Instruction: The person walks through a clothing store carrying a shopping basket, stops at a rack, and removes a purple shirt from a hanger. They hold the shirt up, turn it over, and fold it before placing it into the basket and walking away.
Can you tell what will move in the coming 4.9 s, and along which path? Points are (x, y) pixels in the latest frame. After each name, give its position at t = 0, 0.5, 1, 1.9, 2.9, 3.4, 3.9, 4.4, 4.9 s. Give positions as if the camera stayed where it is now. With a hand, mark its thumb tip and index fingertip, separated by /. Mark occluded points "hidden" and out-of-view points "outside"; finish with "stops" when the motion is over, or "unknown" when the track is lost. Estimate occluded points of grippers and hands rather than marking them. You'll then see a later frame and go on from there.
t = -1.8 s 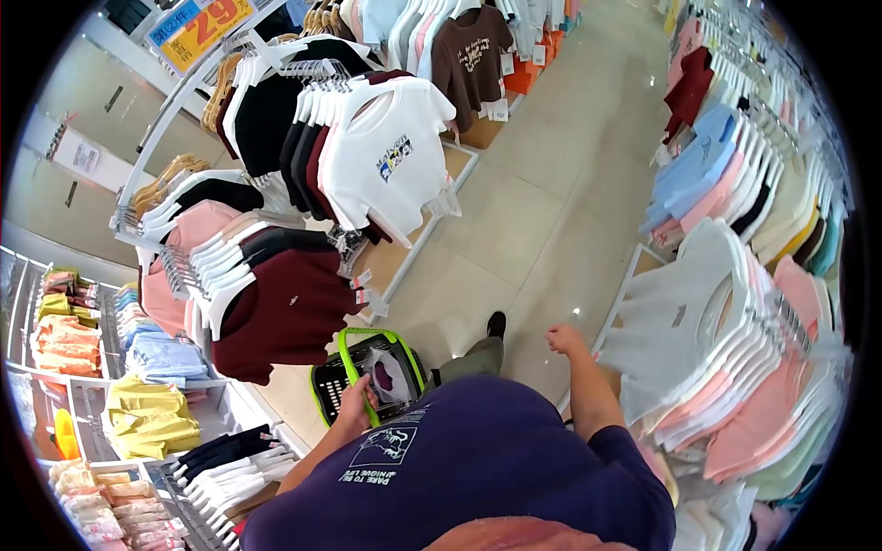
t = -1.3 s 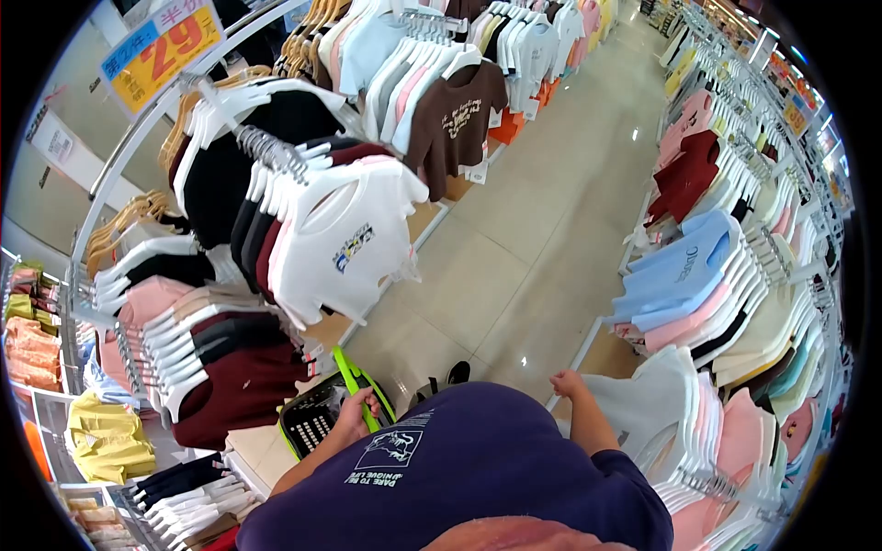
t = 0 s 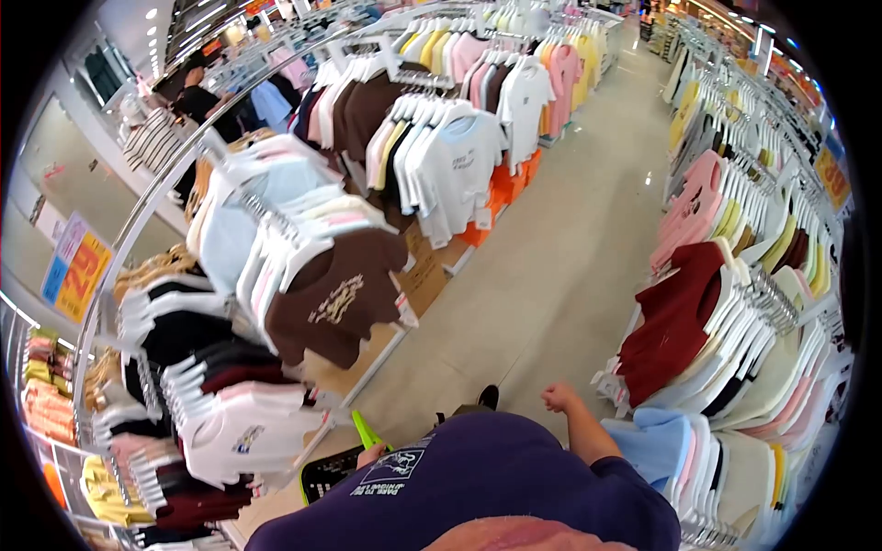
black shopping basket with green handle: (335, 471) (381, 426) (463, 340) (538, 188) (576, 153) (576, 122) (584, 123) (594, 112) (598, 95)
left hand: (388, 452)/(384, 446) (418, 416)/(411, 409) (451, 331)/(458, 339) (533, 183)/(537, 189) (574, 144)/(578, 148) (581, 119)/(584, 122) (588, 124)/(589, 128) (600, 116)/(602, 119) (605, 98)/(607, 100)
right hand: (539, 395)/(541, 399) (571, 341)/(574, 345) (600, 269)/(600, 273) (621, 202)/(623, 208) (644, 162)/(644, 166) (652, 150)/(653, 156) (650, 135)/(651, 139) (639, 74)/(637, 76) (640, 23)/(639, 21)

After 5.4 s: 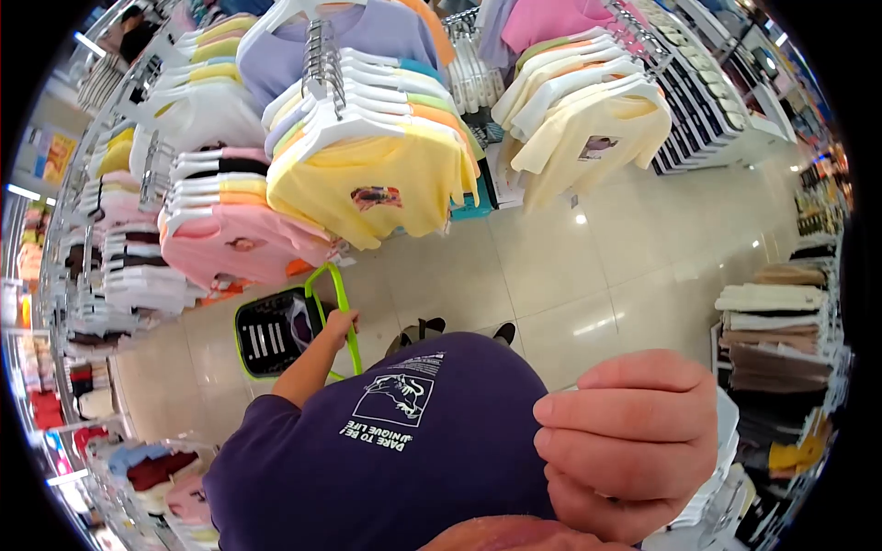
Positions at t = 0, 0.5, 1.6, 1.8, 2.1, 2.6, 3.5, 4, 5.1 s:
black shopping basket with green handle: (281, 331) (320, 339) (326, 344) (333, 345) (344, 340) (355, 340) (339, 345) (332, 342) (317, 347)
left hand: (359, 312)/(356, 319) (398, 337)/(393, 343) (430, 351)/(427, 353) (441, 347)/(437, 349) (446, 343)/(439, 348) (448, 350)/(443, 353) (437, 351)/(435, 357) (426, 357)/(423, 358) (425, 369)/(422, 369)
right hand: (565, 467)/(576, 479) (677, 417)/(689, 414) (453, 343)/(451, 332) (464, 339)/(456, 322) (471, 339)/(462, 323) (477, 341)/(467, 328) (520, 332)/(521, 322) (560, 337)/(563, 344) (553, 334)/(555, 336)

